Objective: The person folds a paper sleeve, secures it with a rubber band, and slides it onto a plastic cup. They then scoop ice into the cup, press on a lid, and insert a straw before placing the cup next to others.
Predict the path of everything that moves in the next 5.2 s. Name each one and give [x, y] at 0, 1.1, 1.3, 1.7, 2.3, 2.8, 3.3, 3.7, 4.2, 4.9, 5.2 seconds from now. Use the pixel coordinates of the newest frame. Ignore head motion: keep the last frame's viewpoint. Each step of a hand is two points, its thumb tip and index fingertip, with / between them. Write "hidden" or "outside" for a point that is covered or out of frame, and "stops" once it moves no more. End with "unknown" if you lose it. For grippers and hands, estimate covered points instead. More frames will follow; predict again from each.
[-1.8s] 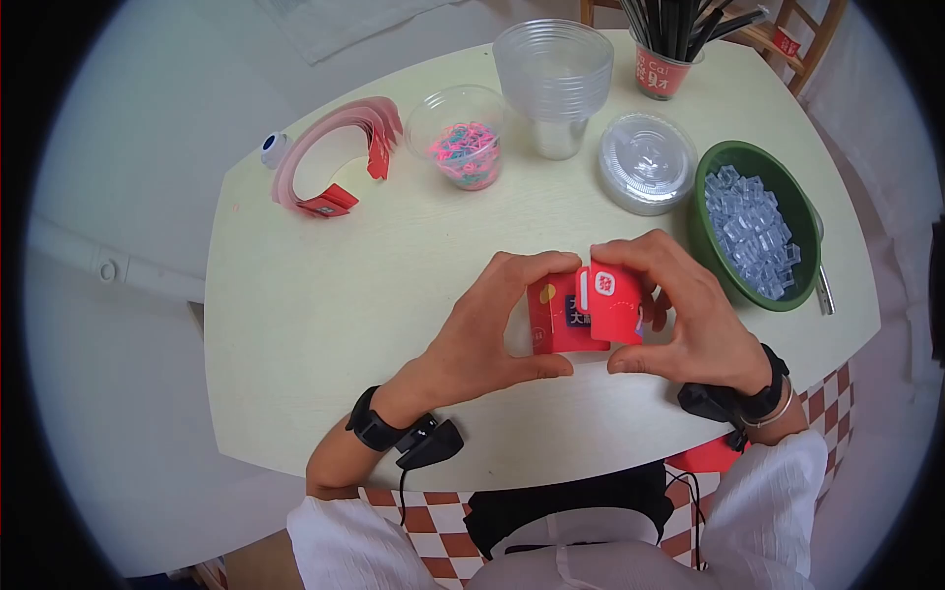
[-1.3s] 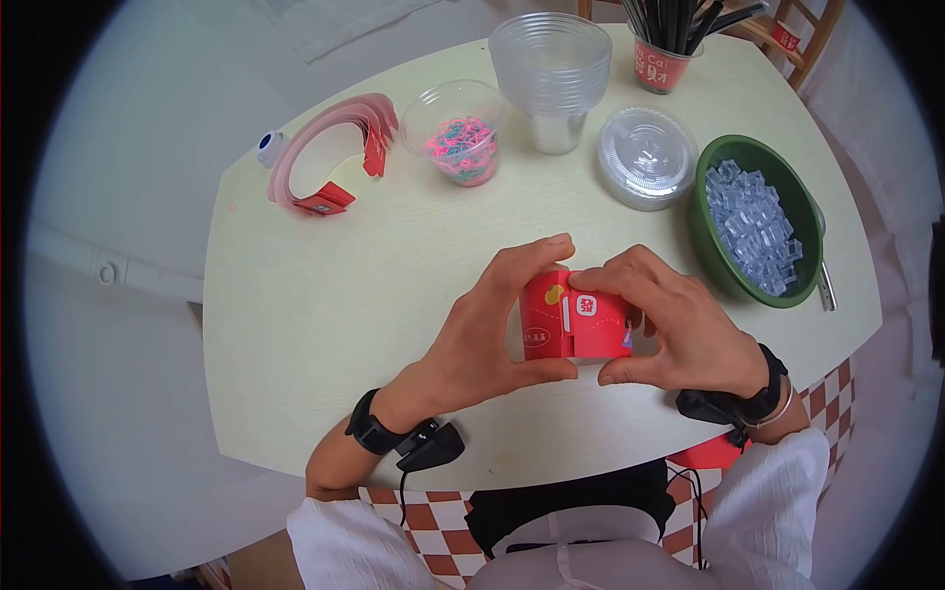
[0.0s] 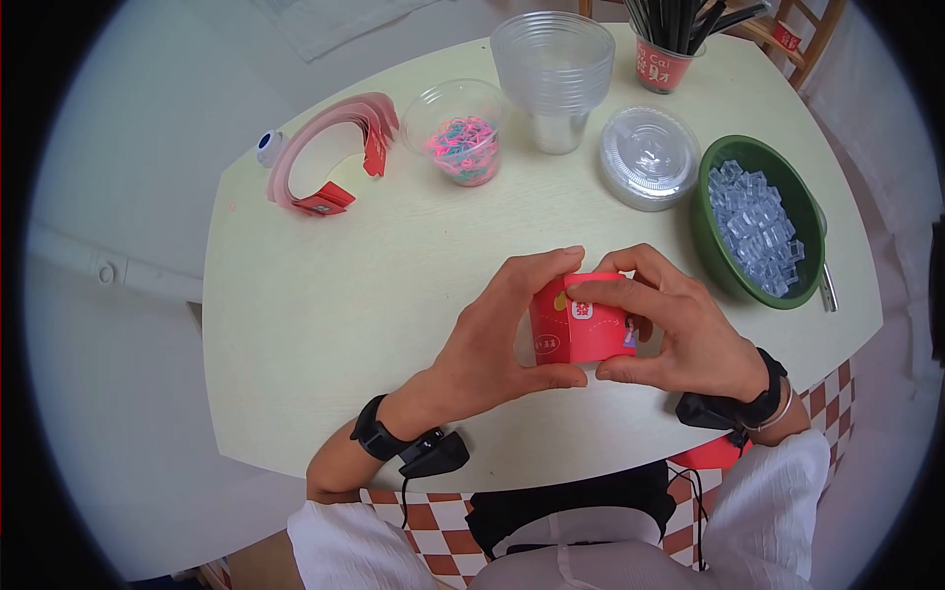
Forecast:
red paper cup sleeve: [583, 317] [571, 302] [571, 319] [571, 352] [498, 288] [484, 282] stops
left hand: [581, 393]/[571, 249] [587, 397]/[552, 225] [589, 412]/[570, 240] [570, 429]/[591, 261] [430, 259]/[508, 226] [432, 279]/[496, 226] [459, 294]/[501, 225] stops
right hand: [608, 372]/[580, 295] [631, 323]/[589, 298] [629, 333]/[578, 321] [619, 357]/[577, 301] [477, 122]/[468, 124] [442, 109]/[440, 113] [449, 110]/[446, 115] [443, 102]/[440, 104] [441, 89]/[433, 91] stops

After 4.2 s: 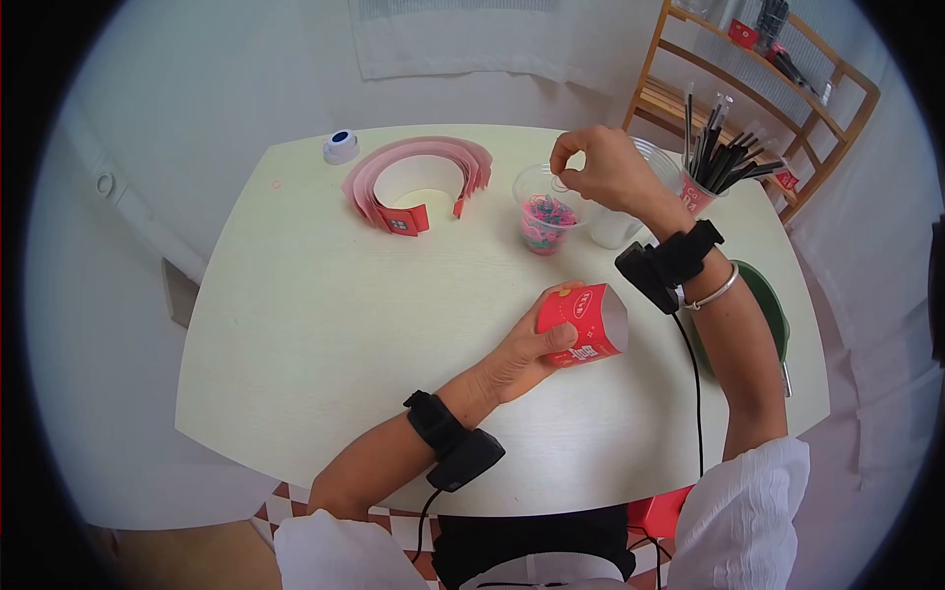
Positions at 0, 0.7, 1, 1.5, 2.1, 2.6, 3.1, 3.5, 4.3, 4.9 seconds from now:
red paper cup sleeve: [582, 324] [578, 326] [577, 325] [576, 323] [579, 330] [601, 372] [616, 401] [607, 381] [603, 390] [604, 330]
thin rubber band: [560, 183] [561, 177] [566, 181] [570, 185] [598, 225] [640, 313] [650, 329] [657, 321] [668, 333] [633, 337]
left hand: [574, 326]/[582, 285] [572, 324]/[581, 282] [569, 322]/[580, 284] [571, 320]/[579, 282] [562, 327]/[587, 283] [581, 376]/[620, 329] [604, 426]/[635, 355] [579, 384]/[623, 338] [583, 386]/[620, 344] [621, 358]/[589, 291]
right hand: [571, 174]/[561, 171] [568, 174]/[561, 168] [568, 176]/[562, 171] [575, 174]/[568, 172] [599, 227]/[601, 230] [640, 322]/[640, 318] [647, 333]/[648, 327] [648, 330]/[648, 331] [677, 338]/[639, 311] [626, 410]/[626, 313]

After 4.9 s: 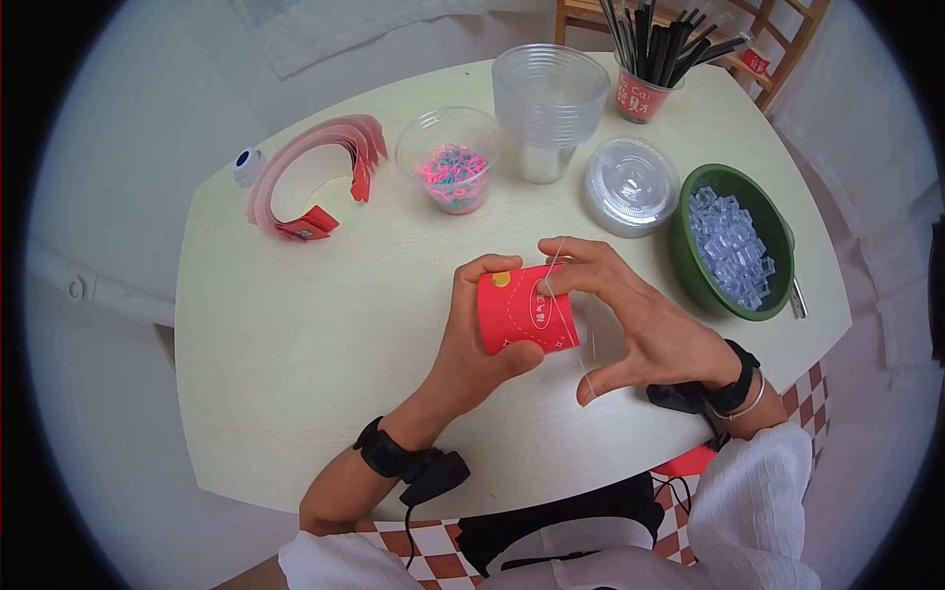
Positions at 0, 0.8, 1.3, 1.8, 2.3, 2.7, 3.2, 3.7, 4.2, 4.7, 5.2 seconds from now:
red paper cup sleeve: [527, 310] [543, 321] [544, 300] [543, 301] [548, 295] [557, 306] [555, 310] [551, 309] [553, 310] [567, 335] [545, 302]
thin rubber band: [565, 313] [546, 321] [532, 299] [527, 305] [534, 293] [542, 300] [546, 304] [542, 303] [540, 296] [554, 322] [520, 300]
left hand: [547, 350]/[506, 257] [568, 369]/[521, 255] [547, 348]/[508, 243] [539, 354]/[509, 256] [528, 339]/[507, 245] [525, 346]/[522, 249] [530, 349]/[514, 249] [540, 354]/[534, 258] [536, 341]/[519, 251] [542, 367]/[561, 282] [520, 330]/[525, 265]
right hand: [576, 405]/[547, 285] [556, 364]/[536, 302] [564, 340]/[540, 302] [561, 339]/[536, 310] [588, 334]/[555, 275] [576, 346]/[559, 267] [586, 341]/[562, 275] [584, 341]/[557, 275] [574, 348]/[557, 272] [606, 276]/[585, 263] [587, 333]/[572, 250]

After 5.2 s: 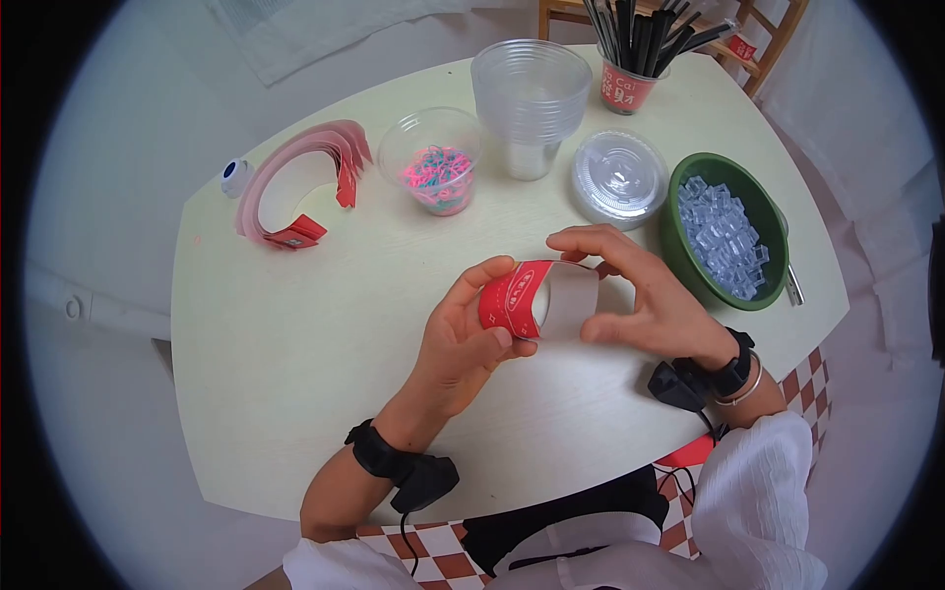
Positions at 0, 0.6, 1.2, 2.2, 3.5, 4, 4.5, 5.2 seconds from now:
red paper cup sleeve: [533, 301] [537, 325] [532, 328] [526, 323] [541, 366] [547, 381] [559, 395] [545, 327]
thin rubber band: [508, 301] [518, 324] [513, 318] [507, 316] [549, 375] [553, 392] [555, 387] [549, 301]
left hand: [509, 331]/[512, 265] [517, 344]/[525, 283] [519, 350]/[518, 273] [507, 338]/[513, 271] [527, 343]/[546, 301] [536, 357]/[547, 294] [545, 371]/[561, 305] [501, 313]/[519, 279]
right hand: [577, 332]/[558, 248] [567, 376]/[532, 311] [564, 383]/[532, 289] [568, 375]/[530, 286] [594, 355]/[589, 345] [603, 369]/[595, 360] [584, 363]/[586, 352] [609, 319]/[608, 299]

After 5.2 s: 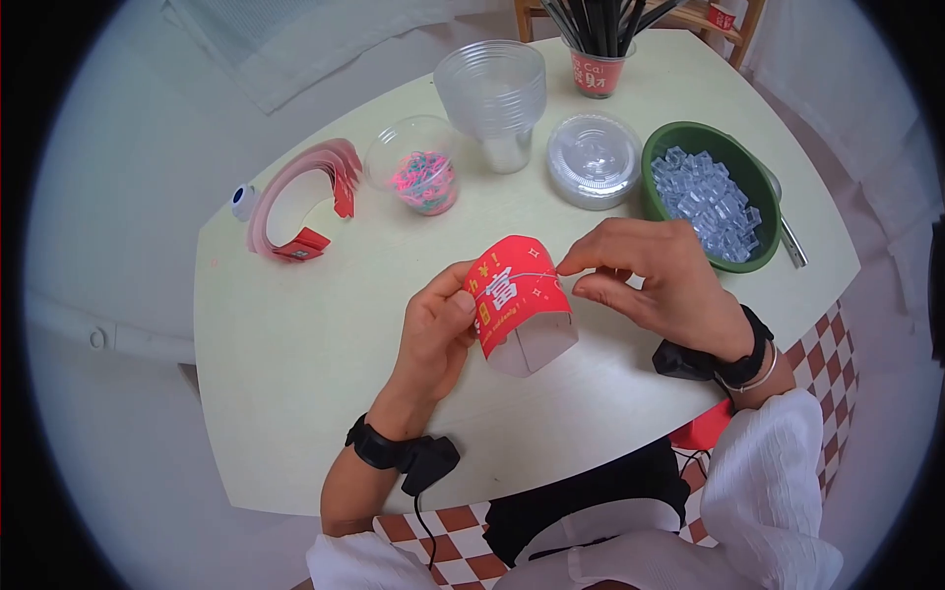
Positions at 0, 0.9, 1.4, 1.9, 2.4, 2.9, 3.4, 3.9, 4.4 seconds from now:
red paper cup sleeve: [518, 302] [520, 330] [509, 288] [485, 285] [478, 283] [465, 287] [461, 287] [466, 310] [473, 323]
thin rubber band: [517, 276] [514, 312] [478, 319] [464, 323] [459, 324] [438, 323] [444, 308] [467, 327] [471, 342]
clear plastic cup: [492, 94] [492, 94] [492, 94] [486, 95] [482, 78] [539, 213] [525, 262] [522, 294] [520, 310]
left hand: [469, 290]/[494, 261] [462, 289]/[502, 294] [443, 308]/[479, 229] [420, 311]/[477, 241] [404, 302]/[475, 244] [387, 302]/[459, 236] [411, 306]/[465, 246] [401, 288]/[474, 255] [395, 274]/[463, 235]
right hand: [577, 288]/[572, 268] [573, 295]/[575, 288] [551, 338]/[558, 315] [540, 81]/[530, 78] [526, 50]/[526, 46] [634, 237]/[645, 232] [583, 333]/[580, 258] [574, 375]/[523, 229] [569, 376]/[505, 277]

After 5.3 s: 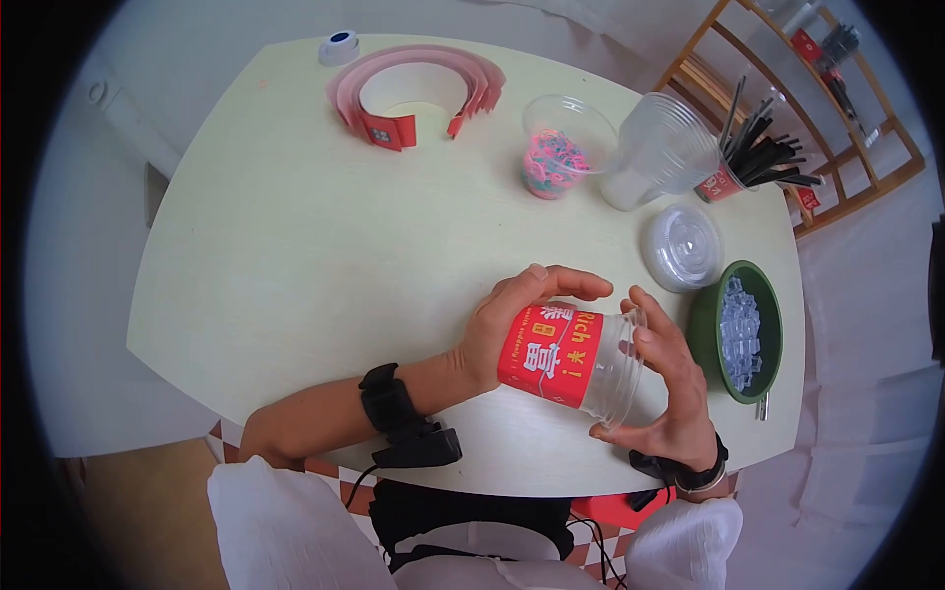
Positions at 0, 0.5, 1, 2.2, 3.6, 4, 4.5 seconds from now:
red paper cup sleeve: [549, 353] [611, 365] [603, 390] [604, 393] [611, 393] [605, 395] [639, 400]
clear plastic cup: [576, 358] [659, 369] [631, 391] [621, 369] [629, 371] [621, 371] [659, 381]
metal ice scoop: [763, 406] [763, 406] [763, 406] [779, 351] [799, 355] [788, 341] [794, 343]
left hand: [538, 255]/[596, 283] [614, 406]/[622, 307] [588, 456]/[616, 334] [611, 443]/[619, 303] [611, 446]/[626, 316] [606, 447]/[619, 319] [642, 452]/[658, 324]
right hand: [591, 435]/[625, 335] [673, 437]/[710, 318] [650, 452]/[675, 344] [767, 392]/[775, 377] [824, 380]/[825, 371] [815, 353]/[815, 343] [817, 355]/[816, 345]

